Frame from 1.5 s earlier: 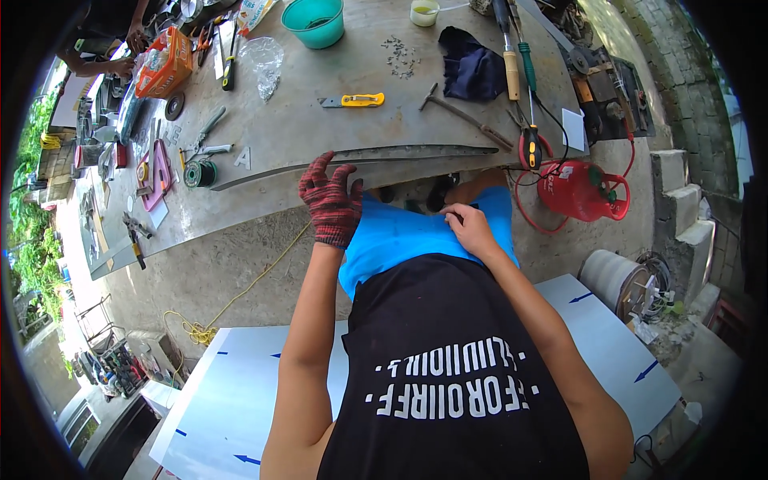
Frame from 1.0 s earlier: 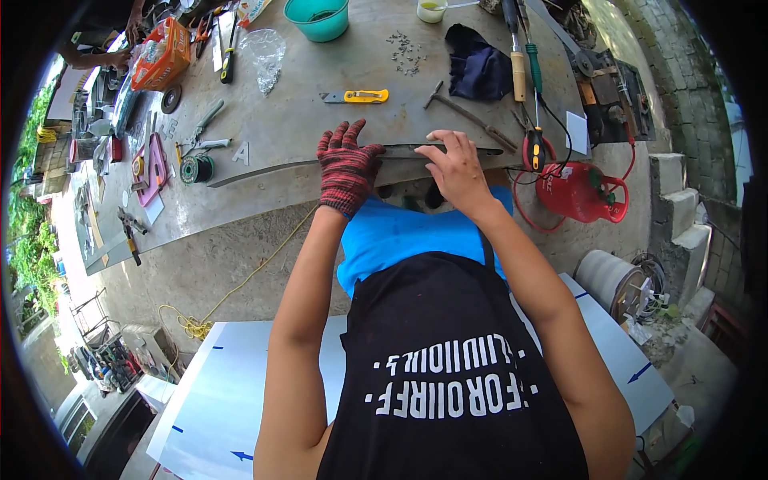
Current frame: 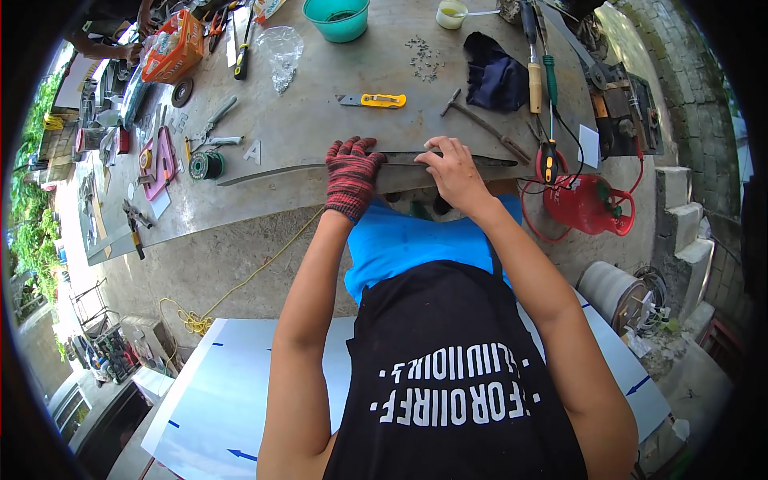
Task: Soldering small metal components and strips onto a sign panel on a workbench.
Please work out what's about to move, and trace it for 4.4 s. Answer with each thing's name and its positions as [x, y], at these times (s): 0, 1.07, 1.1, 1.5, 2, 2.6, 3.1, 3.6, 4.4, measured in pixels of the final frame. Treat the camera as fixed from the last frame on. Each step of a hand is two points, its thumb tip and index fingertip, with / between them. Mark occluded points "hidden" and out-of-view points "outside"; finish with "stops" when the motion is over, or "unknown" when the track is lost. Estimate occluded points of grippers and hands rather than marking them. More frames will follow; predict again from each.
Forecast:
left hand: [375, 168]/[379, 160] [352, 172]/[352, 156] [350, 173]/[350, 157] [346, 174]/[346, 158] [338, 179]/[343, 162] [383, 170]/[381, 148] [382, 169]/[378, 147] [384, 173]/[383, 159] [386, 173]/[389, 161]
right hand: [431, 168]/[422, 161] [442, 163]/[434, 150] [441, 163]/[434, 150] [421, 164]/[414, 157] [420, 164]/[413, 162] [434, 165]/[431, 155] [453, 167]/[452, 157] [472, 167]/[470, 156] [452, 176]/[445, 160]

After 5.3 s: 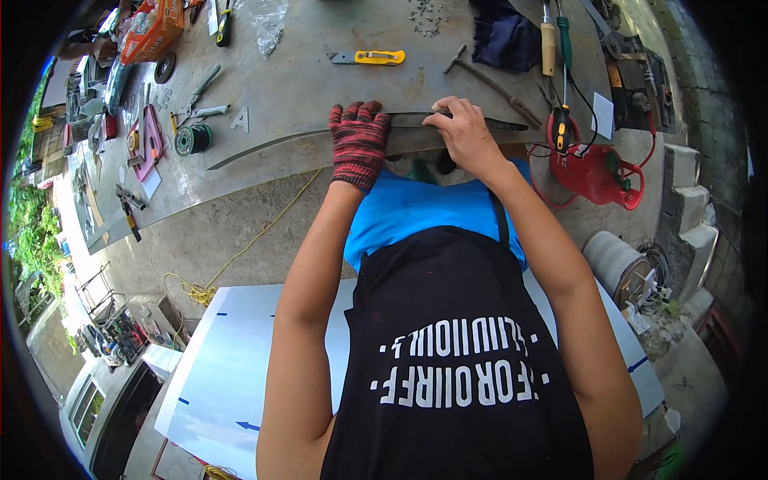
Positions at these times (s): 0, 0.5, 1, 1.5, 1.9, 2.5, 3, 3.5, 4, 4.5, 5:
right hand: [444, 130]/[429, 122] [416, 133]/[423, 121] [417, 132]/[423, 119] [433, 133]/[425, 120] [440, 129]/[426, 125] [436, 132]/[426, 125] [498, 105]/[500, 89] [514, 109]/[512, 97] [522, 96]/[519, 83] [514, 88]/[509, 74] [520, 99]/[514, 84]

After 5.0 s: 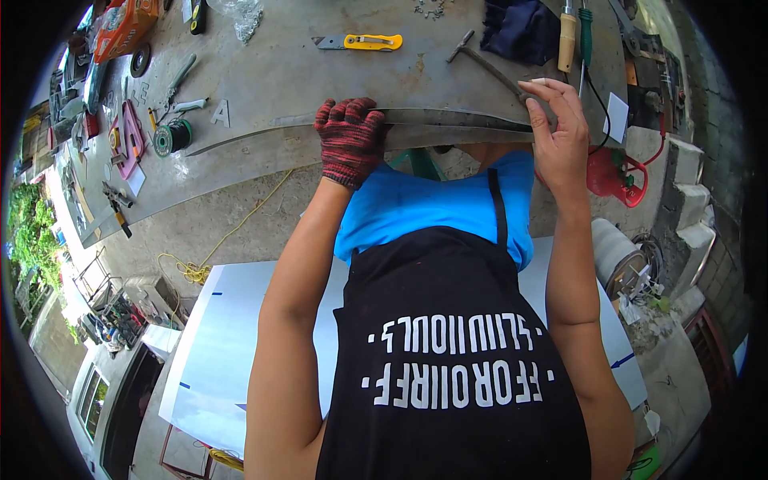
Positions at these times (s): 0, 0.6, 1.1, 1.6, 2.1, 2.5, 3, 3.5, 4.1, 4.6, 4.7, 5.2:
tiny solder piece: hidden hidden hidden hidden [451, 3] [445, 29] [420, 120] [415, 124] hidden hidden hidden hidden
right hand: [531, 101]/[526, 84] [507, 53]/[504, 42] [459, 10]/[458, 5] [454, 2]/outside [455, 2]/outside [458, 35]/[452, 28] [428, 123]/[429, 118] [421, 127]/[423, 124] [517, 27]/[515, 23] outside outside outside

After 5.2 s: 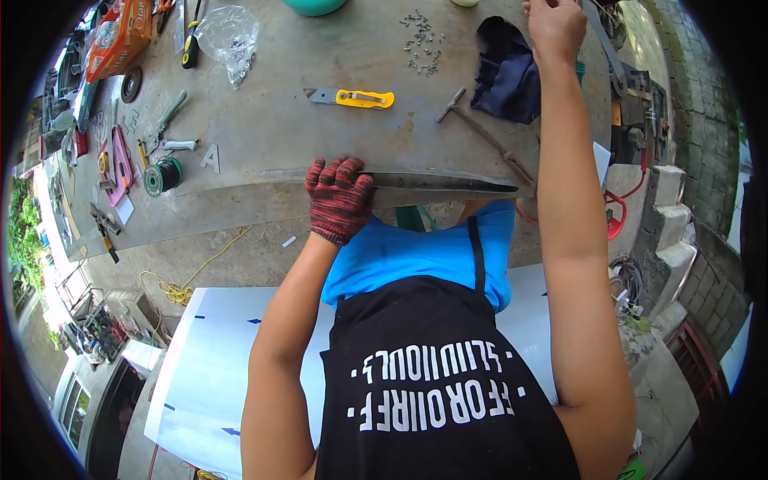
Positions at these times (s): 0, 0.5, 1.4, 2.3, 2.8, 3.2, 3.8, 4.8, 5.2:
wooden-handled soldering iron: [566, 58] [566, 58] [566, 58] [566, 58] [566, 58] [566, 58] [563, 56] [504, 189] [481, 196]
thin flat flux applicator stick: [482, 52] [434, 162] [416, 171] [407, 173] [583, 22] outside outside stops
right hand: outside [447, 160]/[442, 153] [426, 175]/[424, 167] [419, 181]/[416, 173] [545, 18]/[544, 14] outside [541, 85]/[564, 80] [580, 223]/[578, 185] [549, 225]/[546, 191]

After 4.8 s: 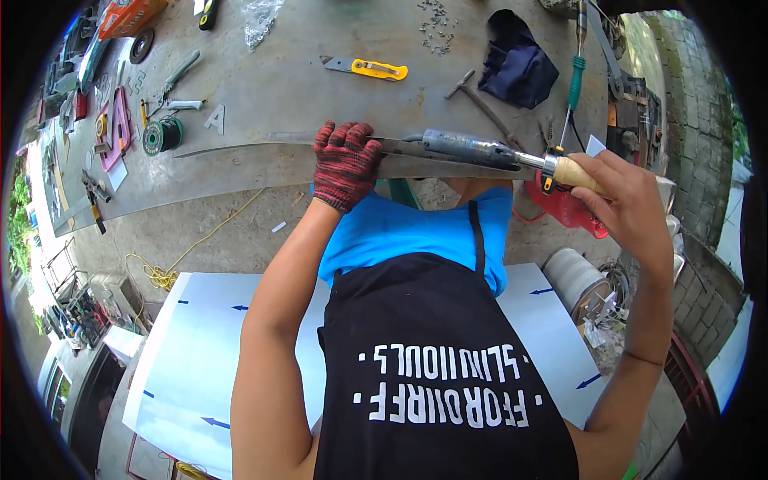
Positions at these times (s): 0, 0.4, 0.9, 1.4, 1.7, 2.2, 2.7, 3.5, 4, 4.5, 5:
wooden-handled soldering iron: [510, 157] [488, 162] stops
right hand: [582, 192]/[579, 157] [552, 193]/[550, 161] [547, 203]/[548, 163] [546, 209]/[546, 167] [545, 209]/[545, 168] [546, 203]/[546, 166] [547, 204]/[546, 166] [550, 206]/[545, 164] [547, 203]/[545, 164] [554, 204]/[545, 165] [561, 205]/[545, 164]

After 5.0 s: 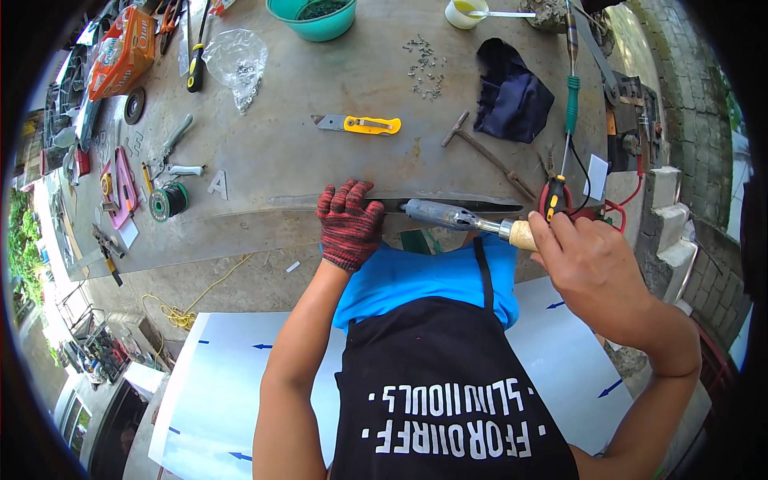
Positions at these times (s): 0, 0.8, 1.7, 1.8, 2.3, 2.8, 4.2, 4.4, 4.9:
right hand: [562, 252]/[545, 214] [560, 254]/[542, 214] [544, 258]/[542, 214] [544, 257]/[541, 213] [543, 257]/[539, 215] [553, 250]/[542, 217] [546, 250]/[550, 222] [551, 251]/[557, 224] [547, 250]/[550, 221]

